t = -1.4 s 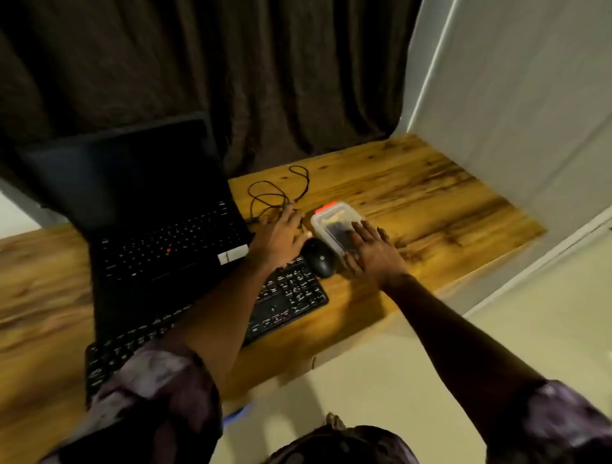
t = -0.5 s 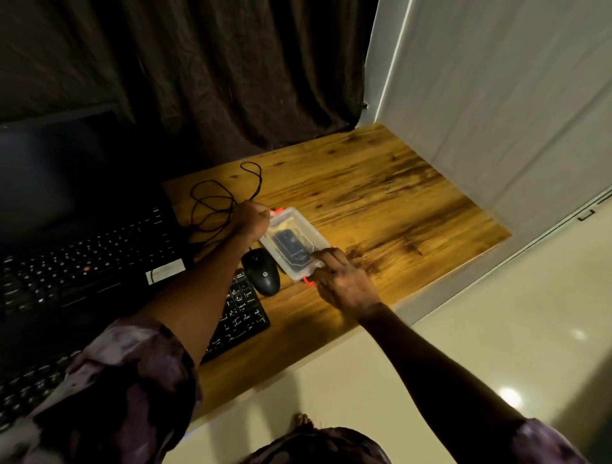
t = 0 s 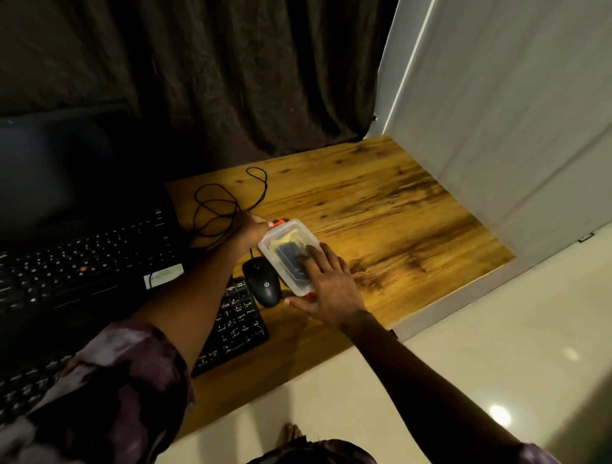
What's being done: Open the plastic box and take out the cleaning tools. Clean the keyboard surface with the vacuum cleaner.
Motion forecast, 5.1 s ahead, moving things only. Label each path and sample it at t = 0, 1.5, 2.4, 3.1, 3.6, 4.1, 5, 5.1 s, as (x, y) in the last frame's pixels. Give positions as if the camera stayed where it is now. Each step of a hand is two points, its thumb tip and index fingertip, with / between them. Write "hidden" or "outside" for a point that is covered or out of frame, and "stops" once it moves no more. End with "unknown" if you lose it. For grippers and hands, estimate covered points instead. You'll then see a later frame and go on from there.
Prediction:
clear plastic box lid: (293, 255) (336, 250) (342, 247) stops
small black keyboard cleaner with brush tip: (293, 261) (293, 261) (284, 238) (128, 275) (79, 278) (81, 272) outside outside
left hand: (271, 223)/(269, 227) (265, 235)/(267, 230) (244, 230)/(255, 225) (105, 277)/(127, 264) (72, 280)/(88, 264) (67, 277)/(82, 261) outside outside
right hand: (286, 298)/(303, 257) (357, 250)/(365, 254) (270, 232)/(285, 237) (128, 274)/(121, 255) (68, 270)/(72, 264) (71, 267)/(76, 264) outside outside

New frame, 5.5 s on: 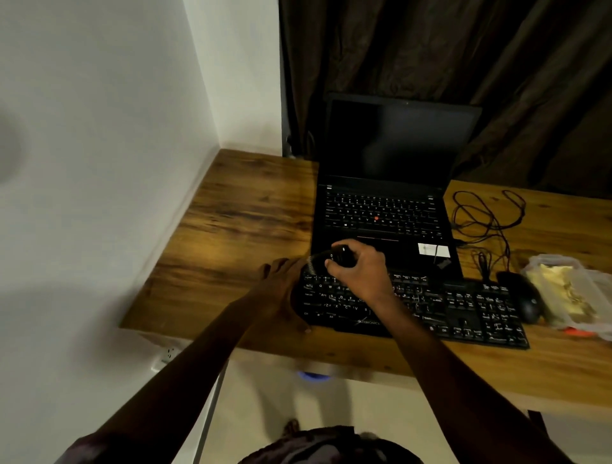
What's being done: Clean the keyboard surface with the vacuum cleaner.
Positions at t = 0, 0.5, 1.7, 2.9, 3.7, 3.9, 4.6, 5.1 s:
small black keyboard cleaner with brush tip: (334, 258) (334, 255) (325, 250) (361, 257) (362, 254) (360, 254) (384, 260) (386, 259)
right hand: (328, 262)/(331, 248) (324, 260)/(327, 249) (314, 252)/(319, 247) (349, 259)/(355, 252) (350, 254)/(355, 250) (349, 256)/(353, 253) (372, 260)/(378, 259) (375, 260)/(380, 257)

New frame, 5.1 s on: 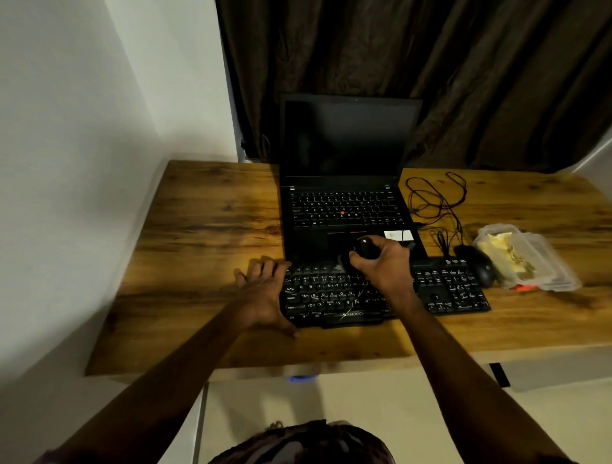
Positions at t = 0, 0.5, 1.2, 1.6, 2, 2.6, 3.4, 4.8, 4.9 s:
small black keyboard cleaner with brush tip: (361, 251) (355, 252) (375, 249) (358, 247) (370, 246) (378, 245) (391, 242) (430, 243) (418, 244)
left hand: (298, 337)/(290, 262) (306, 332)/(291, 259) stops
right hand: (351, 254)/(355, 250) (344, 255)/(347, 249) (361, 255)/(365, 250) (348, 252)/(351, 244) (358, 252)/(362, 246) (365, 251)/(369, 246) (379, 248)/(383, 243) (416, 248)/(421, 243) (405, 250)/(411, 246)

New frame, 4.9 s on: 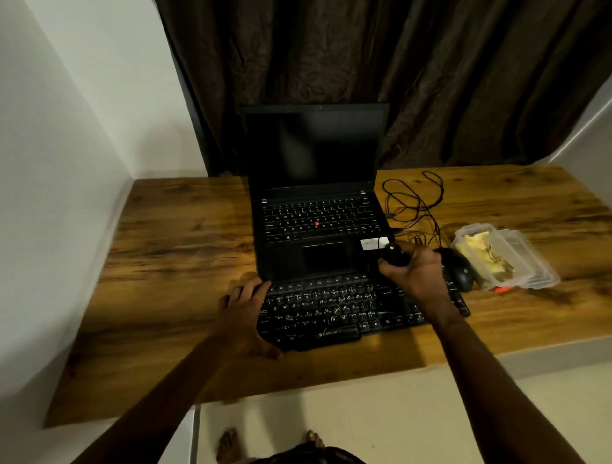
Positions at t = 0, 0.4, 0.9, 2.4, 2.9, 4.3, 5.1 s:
small black keyboard cleaner with brush tip: (391, 256) (404, 259) (388, 264) (382, 270) (368, 269) (355, 276) (330, 278)
right hand: (379, 263)/(384, 258) (392, 265)/(395, 259) (375, 269)/(378, 267) (368, 277)/(372, 268) (356, 276)/(359, 268) (339, 286)/(343, 276) (318, 285)/(322, 281)

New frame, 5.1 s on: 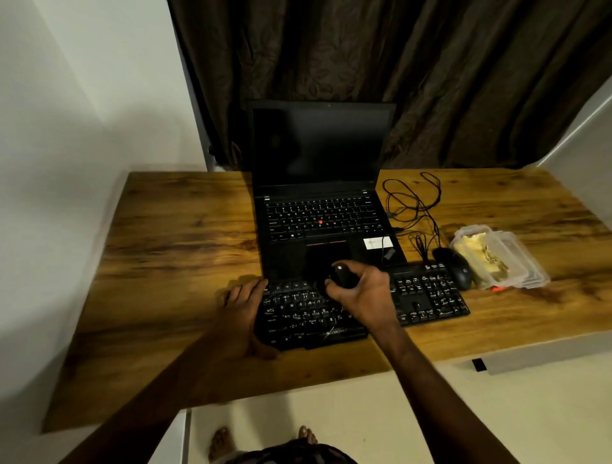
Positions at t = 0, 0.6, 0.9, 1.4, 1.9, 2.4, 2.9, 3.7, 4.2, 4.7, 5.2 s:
small black keyboard cleaner with brush tip: (340, 277) (341, 278) (317, 281) (310, 281) (311, 279) (305, 282) (300, 283) (290, 275) (279, 285) (285, 281) (282, 292)
right hand: (328, 284)/(332, 280) (328, 282)/(331, 280) (302, 288)/(307, 285) (297, 288)/(301, 282) (297, 287)/(301, 280) (293, 288)/(296, 285) (287, 288)/(290, 281) (279, 281)/(280, 272) (269, 291)/(268, 285) (277, 280)/(279, 275) (268, 300)/(270, 294)

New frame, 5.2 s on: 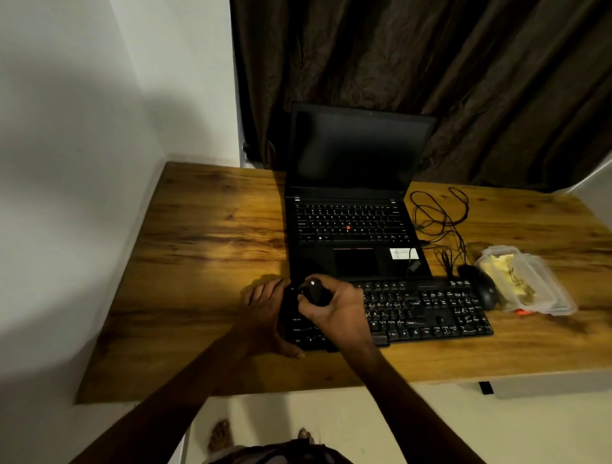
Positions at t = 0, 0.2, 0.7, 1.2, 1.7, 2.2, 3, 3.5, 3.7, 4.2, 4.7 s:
small black keyboard cleaner with brush tip: (314, 293) (319, 293) (324, 295) (344, 291) (336, 293) (357, 296) (423, 294) (436, 292) (437, 290) (452, 289) (444, 290)
right hand: (300, 299)/(302, 294) (307, 299)/(309, 294) (312, 300)/(314, 293) (331, 296)/(334, 286) (324, 298)/(325, 292) (342, 301)/(345, 291) (408, 298)/(412, 289) (421, 294)/(425, 285) (423, 294)/(427, 287) (436, 293)/(441, 289) (430, 294)/(432, 286)

